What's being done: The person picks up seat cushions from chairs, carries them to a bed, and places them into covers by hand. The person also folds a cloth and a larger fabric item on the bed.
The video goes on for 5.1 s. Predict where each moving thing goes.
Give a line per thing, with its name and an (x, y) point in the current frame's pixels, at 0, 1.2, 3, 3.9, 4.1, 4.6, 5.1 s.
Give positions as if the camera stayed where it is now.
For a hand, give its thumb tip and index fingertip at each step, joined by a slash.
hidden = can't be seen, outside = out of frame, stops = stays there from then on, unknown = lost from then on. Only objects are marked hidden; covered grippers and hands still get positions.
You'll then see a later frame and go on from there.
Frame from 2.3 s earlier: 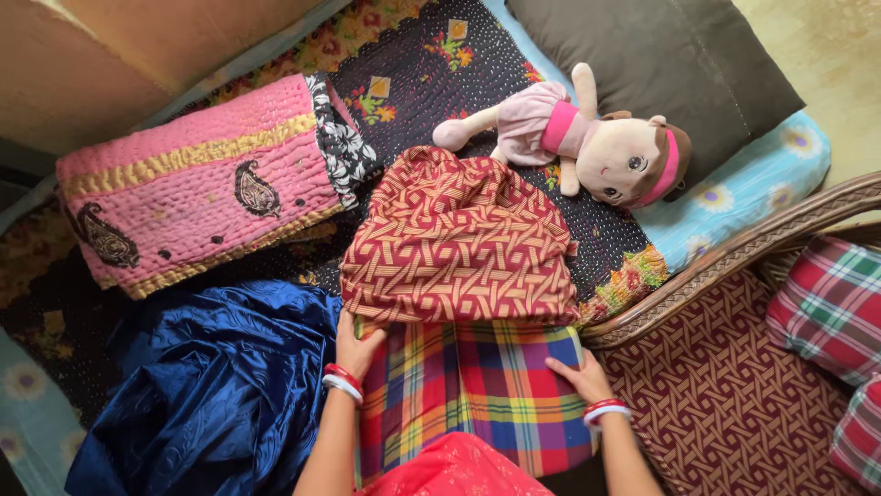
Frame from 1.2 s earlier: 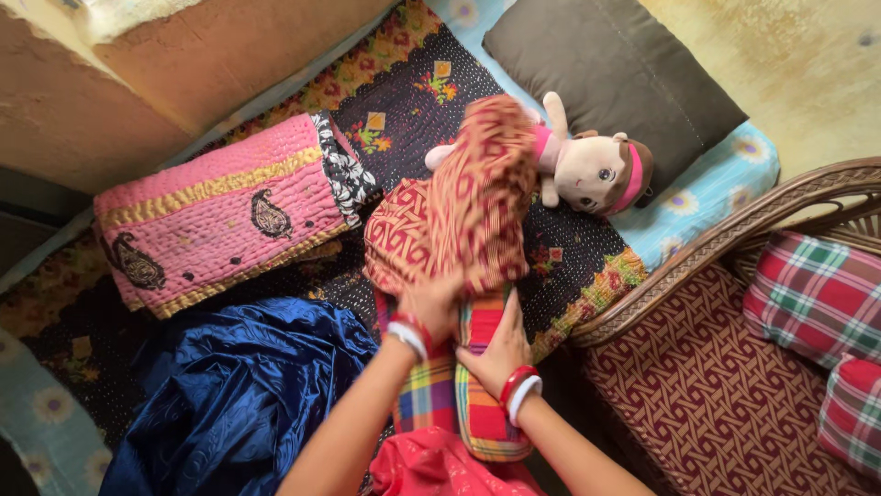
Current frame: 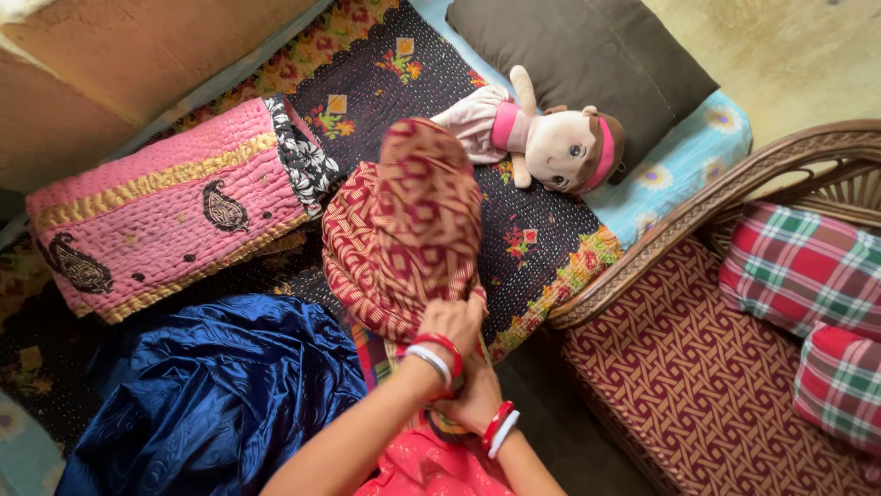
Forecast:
multicolored plaid seat cushion: (406, 361) (434, 306) (486, 368) (469, 377) (483, 365) (463, 382) (516, 330)
maroon and gold patterned cushion cover: (406, 234) (442, 168) (462, 231) (421, 254) (396, 286) (389, 287) (362, 223)
left hand: (471, 309)/(474, 295) (445, 337)/(387, 275) (524, 336)/(512, 304) (417, 365)/(403, 344) (418, 417)/(392, 405) (469, 382)/(457, 349) (524, 275)/(464, 203)
right hand: (430, 402)/(447, 347) (455, 307)/(468, 267) (484, 227)/(491, 232) (389, 331)/(403, 336) (383, 351)/(395, 353) (509, 323)/(531, 291) (497, 361)/(534, 292)

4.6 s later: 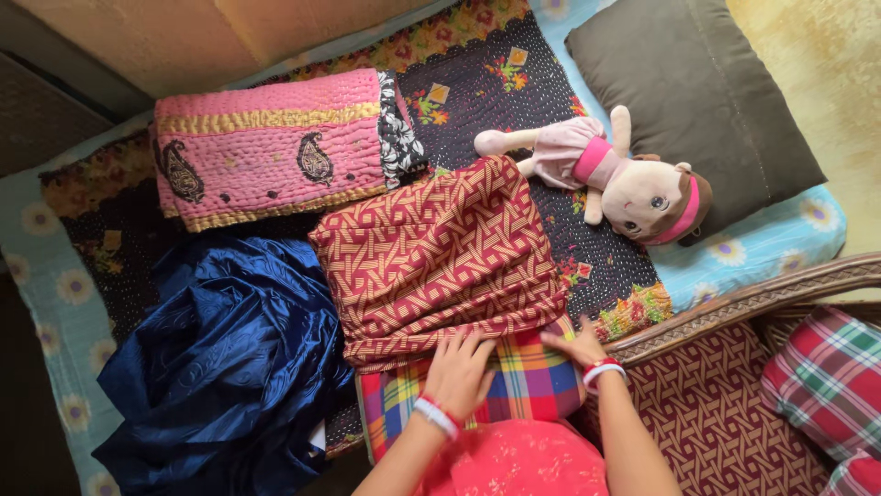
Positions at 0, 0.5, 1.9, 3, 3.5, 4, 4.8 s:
multicolored plaid seat cushion: (482, 375) (562, 339) (566, 325) (552, 307) (498, 296) (494, 294) (462, 272)
maroon and gold patterned cushion cover: (438, 265) (445, 196) (511, 209) (566, 136) (531, 161) (517, 132) (457, 106)
left hand: (492, 375)/(490, 340) (587, 290)/(554, 204) (555, 335)/(525, 273) (580, 277)/(509, 222) (559, 280)/(504, 221) (506, 228)/(509, 219) (446, 226)/(457, 201)
right hand: (541, 336)/(571, 313) (533, 361)/(589, 310) (611, 295)/(640, 274) (591, 317)/(575, 289) (518, 328)/(565, 289) (501, 286)/(537, 260) (476, 308)/(494, 278)

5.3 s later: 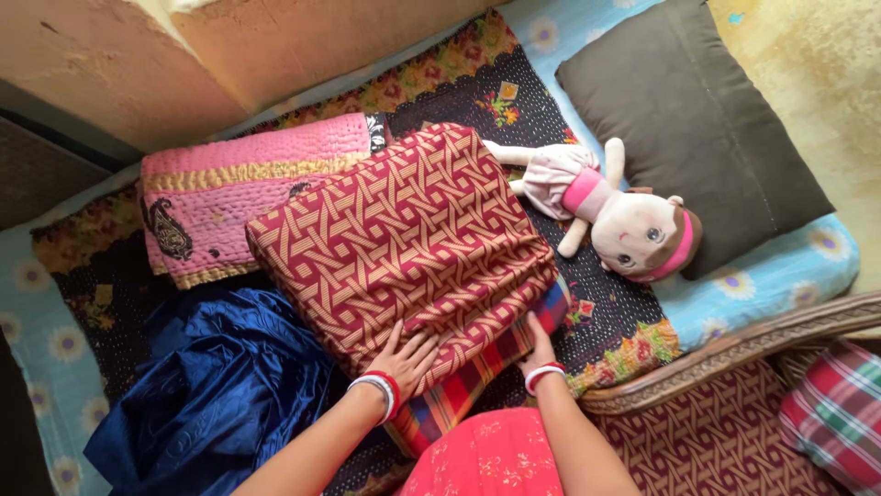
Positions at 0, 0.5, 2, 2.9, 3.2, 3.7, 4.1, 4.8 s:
multicolored plaid seat cushion: (475, 375) (529, 324) (659, 298) (700, 361) (666, 351) (624, 338) (655, 291) (463, 399)
maroon and gold patterned cushion cover: (410, 255) (411, 221) (533, 216) (566, 259) (578, 264) (630, 178) (599, 171) (451, 187)
left hand: (415, 381)/(435, 344) (485, 343)/(469, 311) (587, 283)/(598, 245) (648, 277)/(616, 263) (675, 259)/(647, 254) (509, 282)/(485, 265) (509, 291)/(505, 293) (489, 301)/(425, 211)
right hand: (529, 312)/(518, 316) (563, 296)/(581, 270) (587, 322)/(610, 292) (695, 404)/(676, 383) (752, 393)/(720, 369) (737, 274)/(830, 263) (672, 304)/(642, 294) (514, 385)/(486, 383)

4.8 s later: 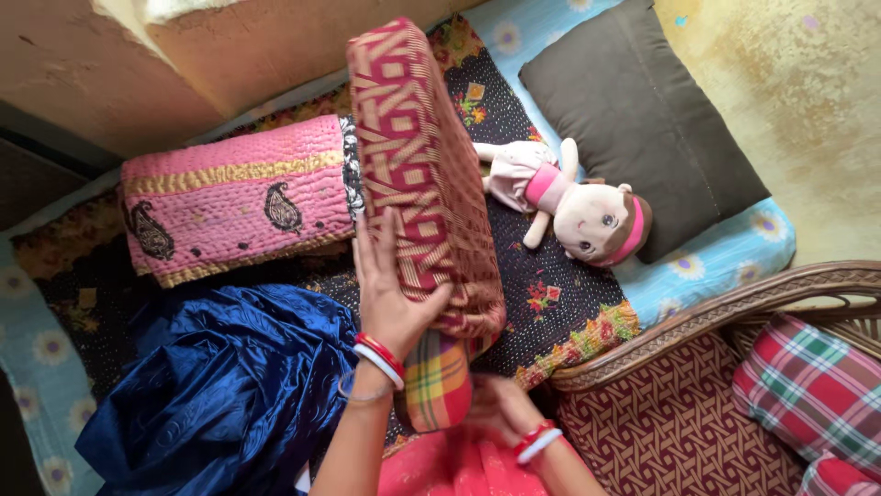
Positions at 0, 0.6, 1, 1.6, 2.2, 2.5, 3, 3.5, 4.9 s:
multicolored plaid seat cushion: (438, 375) (443, 336) (477, 326) (494, 283) (476, 256) (512, 259) (503, 277) (504, 304) hidden
maroon and gold patterned cushion cover: (424, 186) (432, 189) (439, 166) (461, 131) (510, 132) (546, 137) (546, 180) (545, 190) (529, 200)
left hand: (454, 285)/(394, 208) (477, 264)/(470, 216) (506, 286)/(508, 227) (538, 222)/(560, 198) (571, 321)/(611, 292) (484, 260)/(462, 245) (455, 264)/(465, 265) (469, 263)/(470, 270) (396, 280)/(410, 277)
right hand: (488, 365)/(464, 364) (444, 361)/(489, 304) (488, 323)/(522, 305) (504, 268)/(555, 262) (533, 245)/(575, 223) (619, 280)/(606, 244) (610, 304)/(594, 290) (570, 320)/(558, 320) (602, 336)/(590, 326)

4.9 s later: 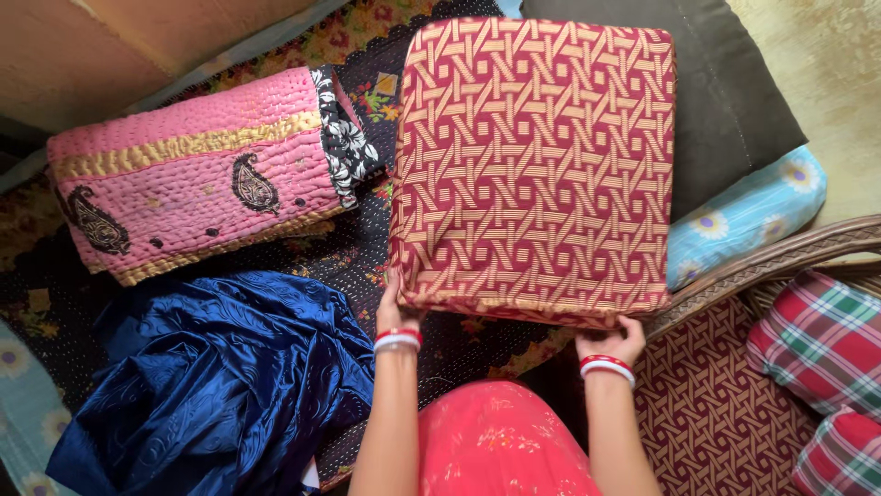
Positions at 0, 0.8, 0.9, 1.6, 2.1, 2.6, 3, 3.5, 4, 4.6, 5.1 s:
multicolored plaid seat cushion: hidden hidden hidden hidden hidden hidden (571, 307) (342, 263) (400, 181) (338, 216) (332, 220)
maroon and gold patterned cushion cover: (534, 168) (546, 157) (559, 148) (464, 219) (463, 225) (496, 218) (517, 262) (348, 258) (375, 193) (379, 205) (375, 204)
left hand: (389, 270)/(404, 264) (444, 272)/(427, 269) (460, 270)/(453, 257) (437, 342)/(404, 328) (415, 352)/(402, 343) (404, 344)/(419, 332) (375, 355)/(404, 381) (280, 343)/(158, 322) (361, 249)/(314, 192) (521, 184)/(501, 116) (513, 180)/(481, 104)
right hand: (620, 314)/(603, 302) (647, 301)/(656, 272) (622, 318)/(640, 297) (509, 366)/(507, 367) (636, 287)/(626, 276) (694, 271)/(678, 253) (705, 194)/(699, 179) (467, 242)/(470, 205) (609, 96)/(602, 87) (602, 74)/(608, 95) (540, 97)/(548, 103)

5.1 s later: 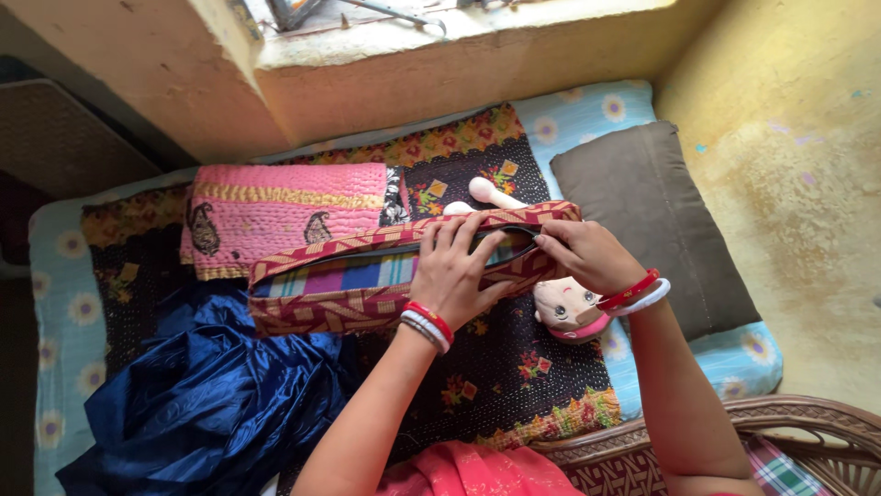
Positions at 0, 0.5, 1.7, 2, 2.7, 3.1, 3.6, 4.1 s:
multicolored plaid seat cushion: (379, 273) (335, 273) (363, 277) (326, 276) (363, 284) hidden hidden hidden
maroon and gold patterned cushion cover: (410, 271) (406, 268) (412, 259) (403, 260) (412, 258) (436, 268) (436, 279) (425, 272)
left hand: (508, 286)/(498, 231) (454, 307)/(436, 218) (386, 306)/(346, 243) (308, 338)/(263, 250) (408, 317)/(346, 246) (432, 327)/(376, 241) (350, 284)/(356, 259) (279, 299)/(313, 267)
right hand: (539, 238)/(546, 243) (498, 245)/(489, 233) (384, 268)/(400, 270) (390, 260)/(397, 265) (370, 288)/(376, 282) (382, 306)/(397, 301) (394, 286)/(394, 248) (458, 247)/(474, 208)

